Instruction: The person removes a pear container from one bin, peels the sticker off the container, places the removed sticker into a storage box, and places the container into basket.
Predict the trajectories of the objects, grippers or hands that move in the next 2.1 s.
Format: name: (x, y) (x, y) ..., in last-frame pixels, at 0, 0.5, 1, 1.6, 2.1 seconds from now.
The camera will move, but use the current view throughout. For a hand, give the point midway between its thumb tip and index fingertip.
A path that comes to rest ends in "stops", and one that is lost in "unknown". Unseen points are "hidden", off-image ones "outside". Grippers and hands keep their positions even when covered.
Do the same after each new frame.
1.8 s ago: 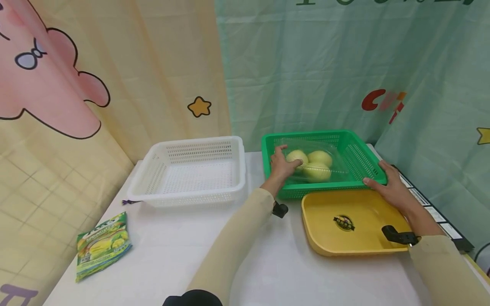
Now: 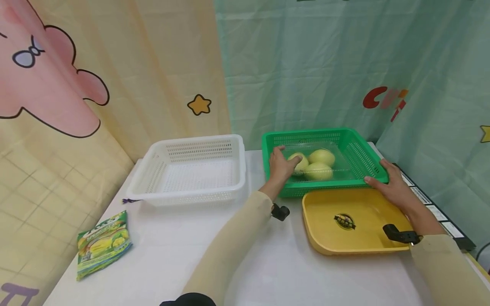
left hand: (291, 151) (289, 152) (279, 154) (261, 162) (250, 168)

